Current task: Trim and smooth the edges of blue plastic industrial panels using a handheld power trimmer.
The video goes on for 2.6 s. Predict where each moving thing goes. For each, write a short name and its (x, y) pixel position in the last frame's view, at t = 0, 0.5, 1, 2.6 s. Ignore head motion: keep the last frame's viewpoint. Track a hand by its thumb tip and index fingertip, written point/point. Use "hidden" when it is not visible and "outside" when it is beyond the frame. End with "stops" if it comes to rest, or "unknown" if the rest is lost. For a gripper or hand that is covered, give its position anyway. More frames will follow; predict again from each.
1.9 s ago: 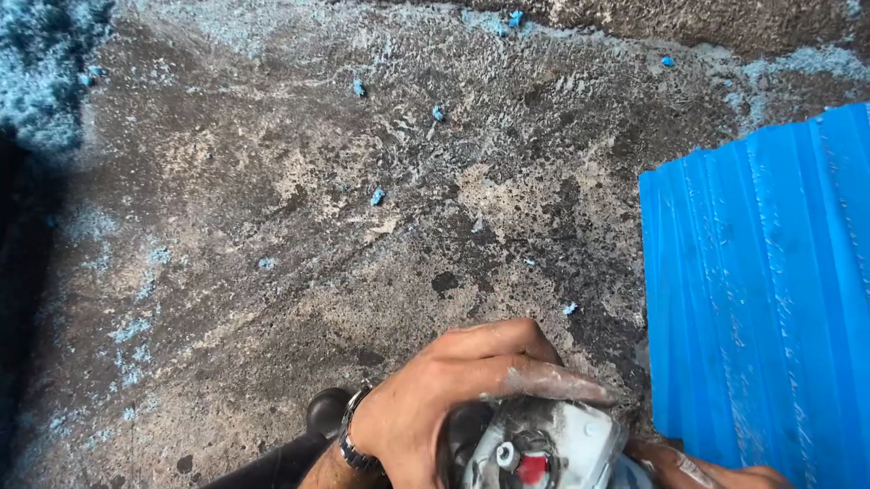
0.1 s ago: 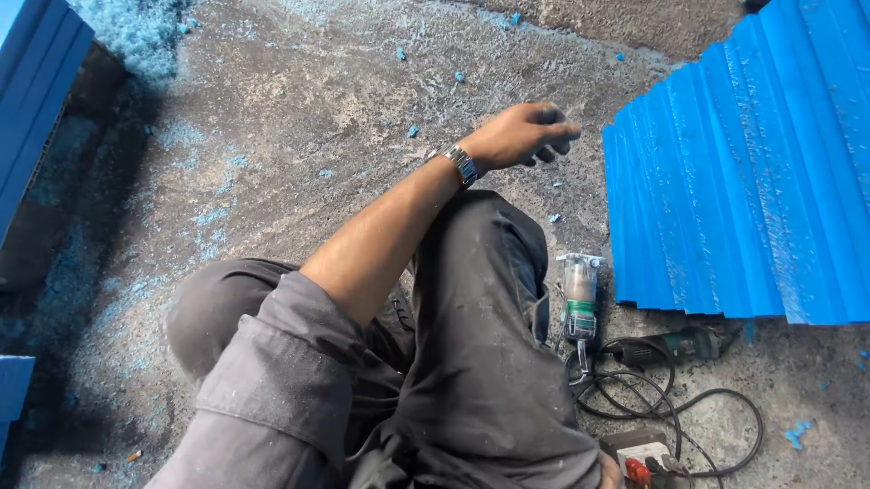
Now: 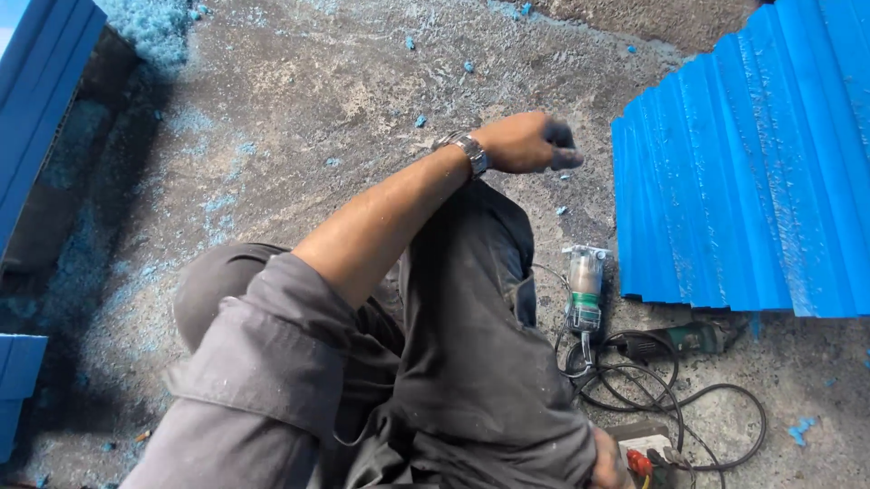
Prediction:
left hand: (580, 156)/(568, 155) (519, 367)/(537, 344) (516, 366)/(523, 329) (484, 122)/(474, 114)
right hand: (587, 440)/(564, 428) (565, 376)/(540, 368) (579, 428)/(573, 403) (551, 167)/(581, 123)

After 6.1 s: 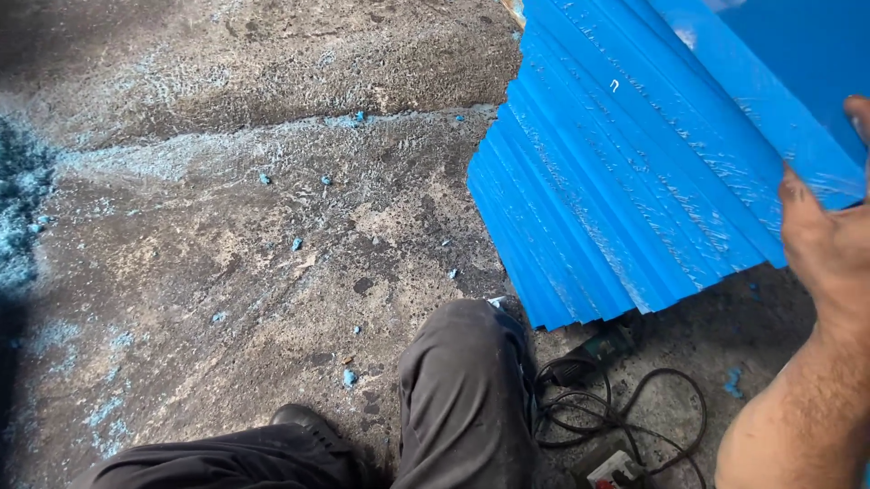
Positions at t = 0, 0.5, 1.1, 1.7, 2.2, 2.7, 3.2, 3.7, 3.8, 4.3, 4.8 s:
handheld power trimmer: hidden hidden hidden (472, 306) (472, 306) (472, 306) (454, 270) (358, 180) (364, 183) (364, 177) (302, 139)
blue plastic panel with four holes: (795, 75) (672, 172) (473, 239) (412, 279) (402, 260) (349, 260) (347, 269) stops
left hand: outside/(513, 487) (483, 117)/(516, 131) (369, 238)/(365, 224) (371, 273)/(362, 283) (405, 285)/(398, 278) (406, 356)/(405, 327) (408, 366)/(402, 335) (416, 357)/(409, 336) (426, 334)/(422, 318) (478, 403)/(491, 388) (476, 314)/(460, 248)
right hand: (780, 177)/(833, 132) (518, 382)/(514, 328) (610, 356)/(606, 329) (483, 357)/(482, 355) (526, 363)/(532, 361) (552, 391)/(552, 371) (533, 379)/(504, 370) (511, 328)/(501, 314) (494, 316)/(508, 293) (484, 293)/(518, 269) (474, 322)/(483, 305)

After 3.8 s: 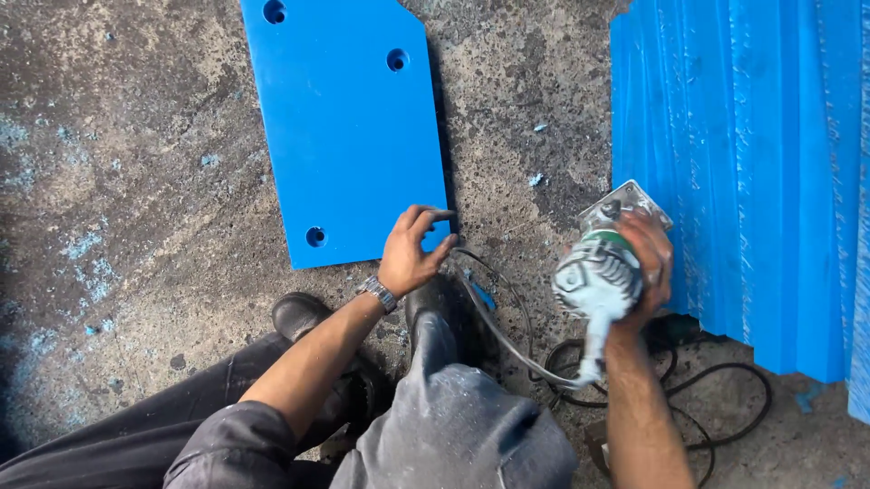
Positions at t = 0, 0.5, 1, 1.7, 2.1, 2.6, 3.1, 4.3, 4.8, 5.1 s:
handheld power trimmer: (606, 258) (634, 246) hidden (385, 156) (316, 74) outside (221, 42) (236, 77) (202, 74) (192, 83)
left hand: (454, 241)/(450, 216) (529, 372)/(548, 355) (560, 276)/(566, 173) (450, 212)/(445, 113) (471, 207)/(466, 100) (459, 272)/(496, 178) (485, 241)/(474, 169) (418, 247)/(420, 212) (438, 263)/(422, 202) (440, 258)/(428, 207)
right hand: (563, 251)/(601, 232) (556, 216)/(616, 188) (521, 235)/(535, 211) (640, 231)/(636, 242) (487, 263)/(500, 238) (479, 228)/(504, 196) (469, 232)/(496, 196) (448, 236)/(478, 201) (428, 238)/(453, 203) (426, 242)/(451, 204)

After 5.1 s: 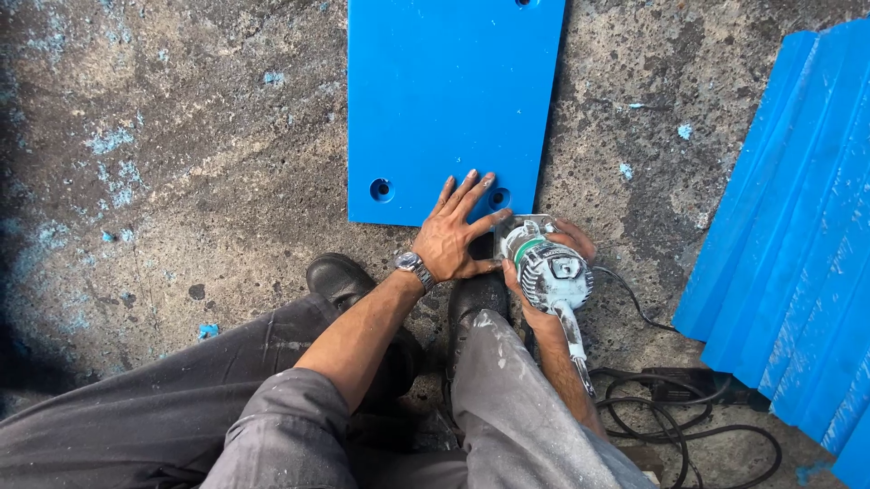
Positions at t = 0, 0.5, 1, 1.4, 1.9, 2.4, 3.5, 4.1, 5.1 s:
handheld power trimmer: (546, 265) (546, 265) (547, 266) (547, 267) (550, 267) (552, 266) (554, 261) (566, 262) (570, 248)
left hand: (501, 270)/(510, 211) (498, 271)/(508, 214) (499, 271)/(511, 214) (501, 270)/(512, 212) (504, 269)/(513, 210) (504, 268)/(514, 210) (510, 261)/(515, 204) (476, 235)/(485, 157) (489, 240)/(494, 140)
right hand: (502, 261)/(550, 233) (501, 261)/(549, 235) (501, 262)/(551, 236) (502, 262)/(550, 235) (503, 260)/(551, 234) (506, 259)/(551, 234) (510, 255)/(557, 225) (517, 255)/(564, 225) (523, 243)/(573, 216)

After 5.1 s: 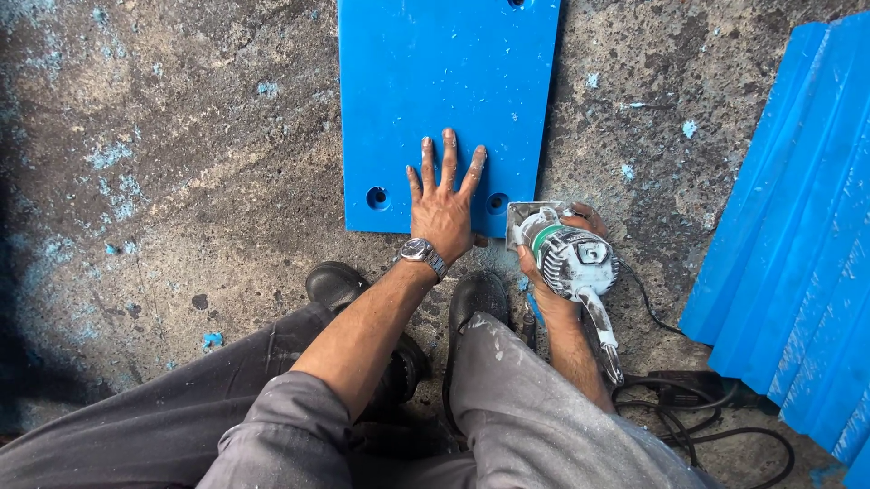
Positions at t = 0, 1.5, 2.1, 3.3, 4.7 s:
handheld power trimmer: (563, 253) (570, 218) (573, 202) (579, 179) (589, 152)
right hand: (516, 249)/(564, 220) (522, 221)/(573, 187) (525, 208)/(584, 171) (531, 188)/(588, 147) (540, 162)/(591, 125)

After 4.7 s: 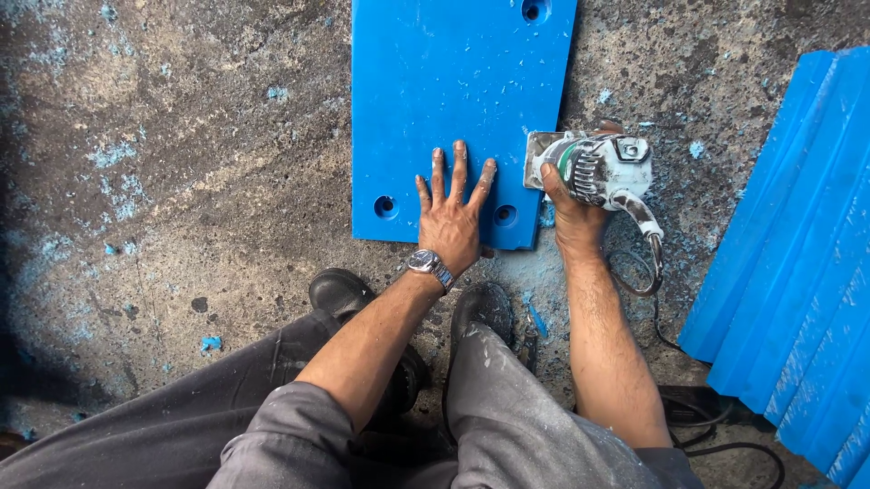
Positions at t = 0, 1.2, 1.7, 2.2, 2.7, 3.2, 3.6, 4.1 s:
handheld power trimmer: (591, 166) (600, 136) (606, 123) (608, 108) (609, 92) (579, 168) (566, 200) (592, 176)
blue plastic panel with four holes: (455, 103) (455, 103) (455, 103) (455, 103) (455, 103) (440, 106) (430, 137) (454, 134)
left hand: (479, 242)/(493, 159) (479, 234)/(496, 158) (469, 222)/(498, 158) (465, 221)/(497, 158) (464, 218)/(496, 157) (493, 255)/(498, 238) (493, 286)/(485, 273) (469, 120)/(456, 15)
right hand: (544, 174)/(594, 140) (552, 145)/(590, 117) (557, 132)/(602, 100) (557, 117)/(596, 90) (556, 103)/(597, 74) (533, 172)/(575, 141) (521, 202)/(571, 165) (542, 181)/(597, 141)

